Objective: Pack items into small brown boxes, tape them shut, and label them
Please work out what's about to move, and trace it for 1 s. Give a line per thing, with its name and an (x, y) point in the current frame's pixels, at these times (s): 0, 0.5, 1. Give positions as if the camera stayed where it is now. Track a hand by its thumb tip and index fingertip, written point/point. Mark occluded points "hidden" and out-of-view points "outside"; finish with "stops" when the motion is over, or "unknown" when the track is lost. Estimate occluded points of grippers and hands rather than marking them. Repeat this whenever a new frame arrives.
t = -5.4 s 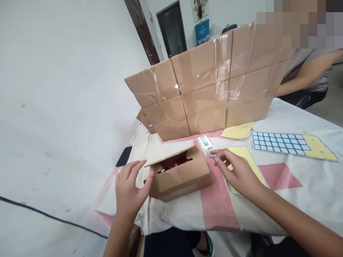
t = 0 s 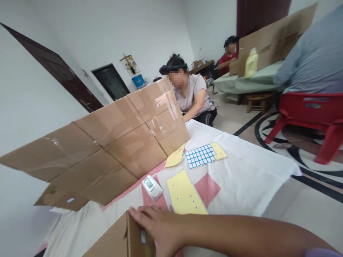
small brown cardboard box: (122, 239) (137, 232) (169, 161)
right hand: outside/(131, 207) outside/(144, 232) (201, 197)/(206, 158)

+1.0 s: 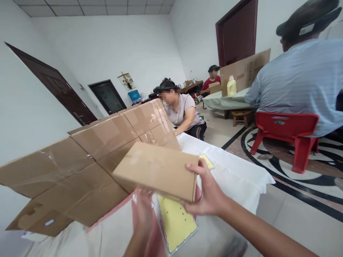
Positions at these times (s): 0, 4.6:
right hand: (185, 204)/(187, 167) outside

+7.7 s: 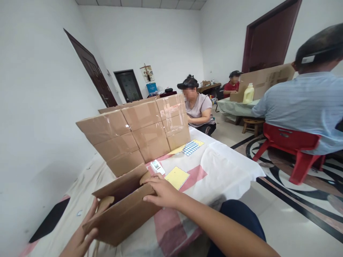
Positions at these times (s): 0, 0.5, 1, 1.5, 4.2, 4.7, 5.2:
small brown cardboard box: (124, 207) (134, 201) (135, 199) (135, 195) (130, 198) stops
left hand: (95, 220)/(95, 197) (111, 203)/(113, 196) (135, 209)/(131, 189) (135, 210)/(130, 189) (133, 214)/(130, 192) (133, 209)/(128, 189) (133, 208)/(127, 189)
right hand: (142, 203)/(145, 193) (148, 183)/(145, 176) (178, 154)/(176, 154) (171, 155)/(172, 157) (156, 162)/(157, 164) (157, 162)/(159, 164) (156, 169)/(160, 165)

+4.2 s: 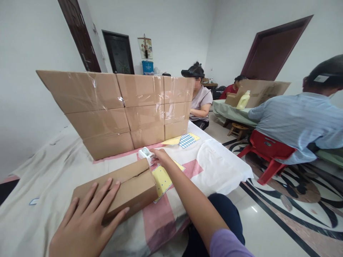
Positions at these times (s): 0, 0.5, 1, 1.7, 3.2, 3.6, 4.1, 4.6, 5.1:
small brown cardboard box: (119, 191) (120, 190) (120, 190) (119, 190) (119, 189) (119, 188) (122, 190) (129, 193) (121, 195)
strip of clear tape: hidden hidden hidden hidden hidden hidden (157, 157) (157, 169) (132, 200)
left hand: (122, 212)/(118, 183) (122, 205)/(116, 180) (122, 204)/(116, 179) (122, 203)/(116, 179) (121, 202)/(117, 179) (122, 203)/(117, 179) (123, 203)/(118, 180) (121, 197)/(120, 174) (122, 209)/(129, 209)
right hand: (149, 149)/(150, 152) (152, 150)/(153, 152) (150, 158)/(155, 154) (152, 160)/(159, 156) (151, 156)/(154, 158) (152, 159)/(153, 160) (155, 155)/(156, 156) (162, 171)/(158, 173) (142, 194)/(136, 189)

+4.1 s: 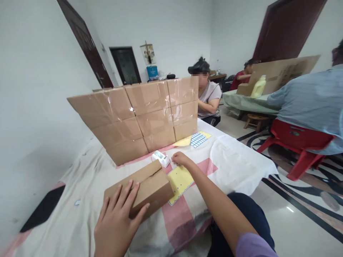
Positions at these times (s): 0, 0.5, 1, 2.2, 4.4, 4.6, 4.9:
small brown cardboard box: (141, 191) (148, 194) (141, 196) (142, 193) (140, 187) stops
strip of clear tape: (169, 158) (170, 171) (150, 200) (138, 176) hidden hidden hidden
left hand: (144, 203)/(137, 182) (141, 198)/(138, 178) (143, 208)/(148, 209) (125, 185)/(119, 193) unknown
right hand: (168, 157)/(169, 158) (175, 173)/(171, 175) (159, 195)/(153, 190) (156, 174)/(147, 172) (182, 153)/(179, 151) (209, 136)/(206, 138) (217, 136)/(217, 138)

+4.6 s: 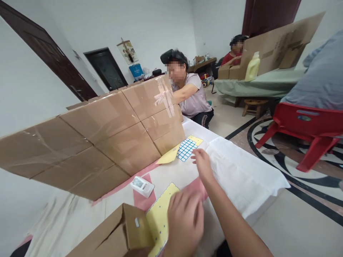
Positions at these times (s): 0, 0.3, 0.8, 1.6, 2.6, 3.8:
yellow sheet of blue-bordered labels: (188, 148) (188, 148) (189, 152) (187, 158) (186, 161) (187, 161)
left hand: (199, 185)/(196, 173) (198, 158)/(190, 150) (199, 167)/(194, 157) (185, 157)/(182, 149) (184, 156)/(177, 146) (185, 156)/(184, 145)
right hand: (194, 151)/(192, 152) (207, 147)/(207, 148) unknown

